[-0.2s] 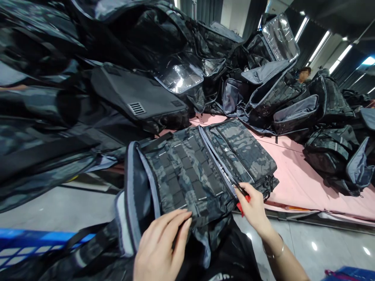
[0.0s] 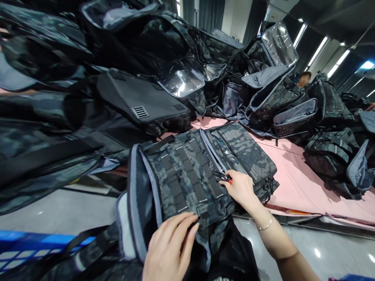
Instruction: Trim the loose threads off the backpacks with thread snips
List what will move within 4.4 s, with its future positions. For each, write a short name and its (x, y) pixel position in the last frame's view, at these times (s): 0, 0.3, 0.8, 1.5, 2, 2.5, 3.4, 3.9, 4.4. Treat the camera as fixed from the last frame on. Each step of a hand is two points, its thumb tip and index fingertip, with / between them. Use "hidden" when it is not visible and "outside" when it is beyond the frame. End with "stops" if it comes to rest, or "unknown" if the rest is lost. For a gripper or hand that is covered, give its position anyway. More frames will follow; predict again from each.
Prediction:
dark camouflage backpack: (196, 186) (197, 186) (197, 184) (196, 179) (196, 179) (196, 180) (211, 127) (265, 158) (264, 161)
red-handled thread snips: (226, 179) (234, 178) (233, 169) (218, 228) (200, 233) (206, 238) (274, 157) (284, 203) (263, 225)
left hand: (194, 230)/(196, 219) (180, 243)/(185, 230) (159, 231)/(172, 223) (170, 231)/(171, 232) (170, 236)/(173, 234) outside (197, 170)/(184, 148) (235, 197)/(228, 168) (221, 196)/(225, 187)
right hand: (225, 181)/(225, 175) (226, 174)/(226, 177) (225, 168)/(226, 172) (210, 235)/(207, 225) (194, 239)/(194, 233) (202, 244)/(200, 236) (254, 162)/(252, 159) (273, 199)/(274, 193) (258, 231)/(260, 213)

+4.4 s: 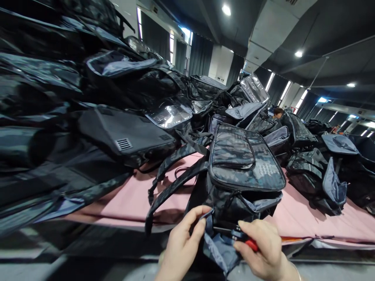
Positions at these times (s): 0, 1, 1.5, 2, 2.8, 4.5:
dark camouflage backpack: (243, 181) (241, 183) (237, 185) (240, 188) (223, 159) (171, 201)
red-handled thread snips: (243, 237) (242, 238) (276, 238) (254, 261) (256, 167) (241, 230)
left hand: (205, 220)/(210, 212) (204, 218)/(208, 215) (193, 226)/(197, 228) unknown
right hand: (239, 245)/(239, 226) (239, 246)/(238, 230) (278, 235)/(274, 228) (253, 247)/(251, 241) (251, 166)/(251, 159) (240, 228)/(236, 222)

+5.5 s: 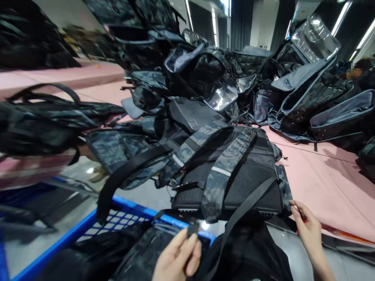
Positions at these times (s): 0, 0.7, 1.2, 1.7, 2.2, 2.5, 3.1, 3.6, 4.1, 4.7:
red-handled thread snips: (301, 213) (261, 236) (262, 234) (263, 233) (266, 235) (267, 236) (272, 236) (276, 238) (278, 241) (284, 240)
left hand: (209, 235)/(209, 243) (247, 239)/(249, 239) (244, 235)/(246, 241) (245, 229)/(245, 235) (247, 232)/(248, 245) (251, 237)/(252, 249) (256, 244)/(251, 243) (247, 235)/(244, 238) (248, 237)/(247, 244) (212, 224)/(216, 226)
right hand: (291, 211)/(291, 203) (257, 239)/(253, 230) (259, 237)/(255, 229) (257, 236)/(255, 226) (261, 235)/(256, 230) (262, 237)/(257, 231) (260, 232)/(262, 235) (269, 240)/(267, 234) (270, 242)/(271, 246) (275, 242)/(273, 238)

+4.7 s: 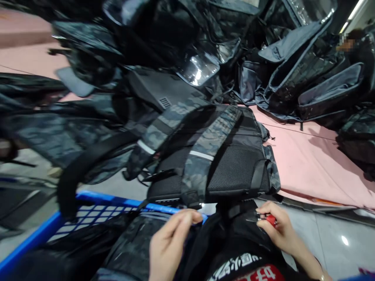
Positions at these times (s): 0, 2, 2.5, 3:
dark camouflage backpack: (210, 155) (220, 178) (223, 176) (203, 183)
red-handled thread snips: (267, 219) hidden hidden (259, 214)
left hand: (191, 215)/(196, 215) (62, 239)/(66, 230) outside (125, 251)/(140, 248)

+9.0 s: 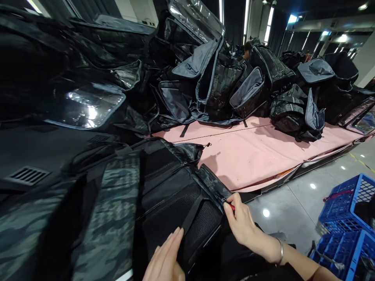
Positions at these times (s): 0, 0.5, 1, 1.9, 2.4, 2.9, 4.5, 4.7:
dark camouflage backpack: (141, 215) (141, 214) (141, 214) (139, 217) (115, 242) (131, 245) (146, 228) (121, 229)
red-handled thread snips: (230, 206) (230, 206) (227, 203) (225, 202) (232, 198) (232, 186) (251, 179) (250, 177)
right hand: (228, 204)/(228, 205) (228, 205)/(227, 206) (225, 202)/(226, 204) (224, 200)/(224, 202) (226, 196)/(228, 198) (228, 188)/(230, 183) (248, 169)/(250, 175) (248, 163)/(251, 171)

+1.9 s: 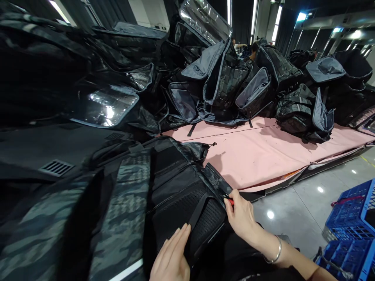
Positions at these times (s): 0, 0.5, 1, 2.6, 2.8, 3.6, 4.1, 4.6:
dark camouflage backpack: (149, 211) (128, 232) (141, 236) (155, 221) (134, 220) (150, 191) (160, 177) (162, 166)
red-handled thread snips: (229, 201) (236, 197) (236, 186) (256, 179) (254, 177) (246, 164) (251, 168) (188, 273)
left hand: (179, 251)/(189, 228) outside/(127, 257) (135, 220)/(131, 228) unknown
right hand: (229, 199)/(229, 201) (231, 195)/(232, 197) (232, 187)/(235, 182) (253, 170)/(254, 175) (252, 164)/(255, 171) (239, 158)/(242, 159) (249, 157)/(246, 155) (154, 266)/outside

